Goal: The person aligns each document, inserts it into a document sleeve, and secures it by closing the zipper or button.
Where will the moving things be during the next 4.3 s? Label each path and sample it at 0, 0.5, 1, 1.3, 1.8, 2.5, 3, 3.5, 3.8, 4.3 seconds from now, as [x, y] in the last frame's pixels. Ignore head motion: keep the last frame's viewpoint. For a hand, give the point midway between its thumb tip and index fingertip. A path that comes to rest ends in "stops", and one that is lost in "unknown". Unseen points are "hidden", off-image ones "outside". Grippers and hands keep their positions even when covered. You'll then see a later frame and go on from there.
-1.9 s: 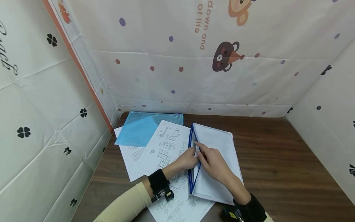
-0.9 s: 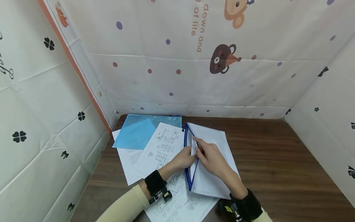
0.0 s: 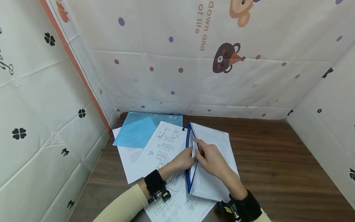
white mesh document pouch with blue zipper: [214, 162] [213, 160] [214, 160] [215, 159] [215, 159] [218, 160] [221, 159] [223, 156] stops
white sheet with technical drawings: [164, 152] [164, 152] [164, 152] [167, 155] [168, 154] [165, 151] [168, 142] [174, 132] [173, 132] [171, 133]
white sheet with printed text: [194, 157] [197, 155] [197, 155] [197, 155] [197, 155] [200, 155] [203, 153] [209, 150] stops
left hand: [202, 154] [193, 150] [163, 137] [154, 143] [154, 147] [153, 141] [157, 137] [158, 129] [157, 128] [155, 126]
right hand: [195, 146] [197, 146] [202, 143] [203, 143] [203, 143] [207, 143] [209, 143] [217, 140] stops

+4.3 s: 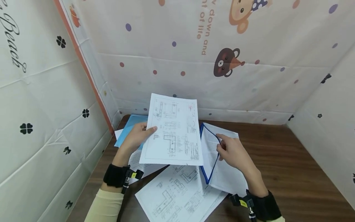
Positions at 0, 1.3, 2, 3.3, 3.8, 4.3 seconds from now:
white sheet with technical drawings: [172, 130] [174, 152] [179, 149] [183, 146] [186, 149] [187, 148]
left hand: [157, 127] [165, 141] [170, 139] [170, 136] [173, 141] [174, 142]

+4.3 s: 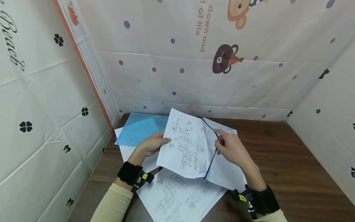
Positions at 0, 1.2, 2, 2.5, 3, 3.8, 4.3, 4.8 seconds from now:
white sheet with technical drawings: [187, 145] [191, 146] [191, 147] [192, 146] [190, 146] [194, 146] stops
left hand: [174, 139] [179, 142] [180, 143] [182, 143] [178, 141] [185, 145] [176, 142] [179, 144]

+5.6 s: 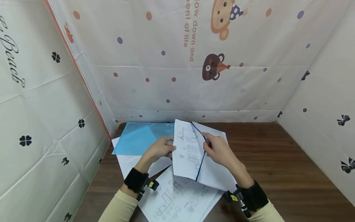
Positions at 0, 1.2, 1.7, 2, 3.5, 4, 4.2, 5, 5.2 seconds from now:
white mesh document pouch with blue zipper: [215, 157] [208, 159] [208, 160] [210, 160] [210, 157] [203, 155] [203, 155] [199, 140] [200, 141]
white sheet with technical drawings: [190, 150] [192, 153] [192, 155] [193, 153] [194, 150] [200, 152] [200, 152] hidden hidden
left hand: [178, 144] [189, 148] [192, 149] [191, 147] [174, 136] [167, 133] [172, 137] [169, 129] [169, 126]
right hand: [204, 140] [195, 142] [194, 142] [197, 140] [202, 135] [214, 137] [213, 138] [213, 137] [218, 133]

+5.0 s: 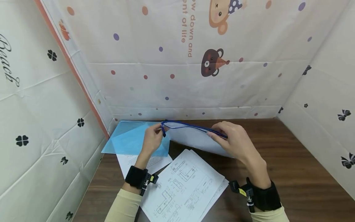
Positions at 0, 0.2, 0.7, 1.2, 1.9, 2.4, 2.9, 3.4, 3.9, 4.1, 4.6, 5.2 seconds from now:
white mesh document pouch with blue zipper: [199, 137] [200, 138] [208, 137] [208, 142] [211, 141] [228, 137] [228, 138] [230, 139] [230, 140] [230, 141] [230, 142] [233, 145]
left hand: [169, 126] [168, 124] [175, 128] [175, 135] [187, 130] [198, 138] [199, 140] [198, 141] [200, 138] [198, 140] [198, 141] [199, 136]
right hand: [212, 134] [217, 129] [231, 123] [230, 126] [221, 121] [191, 140] [192, 140] [194, 140] [195, 137] [193, 139] [191, 139] [198, 135]

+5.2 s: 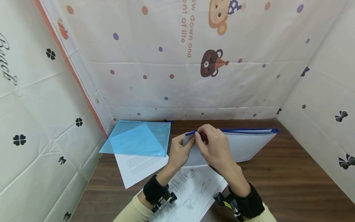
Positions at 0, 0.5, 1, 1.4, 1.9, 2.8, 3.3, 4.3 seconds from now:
white mesh document pouch with blue zipper: [232, 145] [232, 145] [232, 146] [222, 143] [217, 143] [206, 140] [204, 139] [196, 137]
left hand: [199, 137] [198, 135] [199, 135] [195, 134] [191, 133] [178, 131] [177, 128] [170, 123]
right hand: [197, 135] [200, 134] [201, 133] [209, 130] [212, 129] [214, 127] [215, 126] [224, 124]

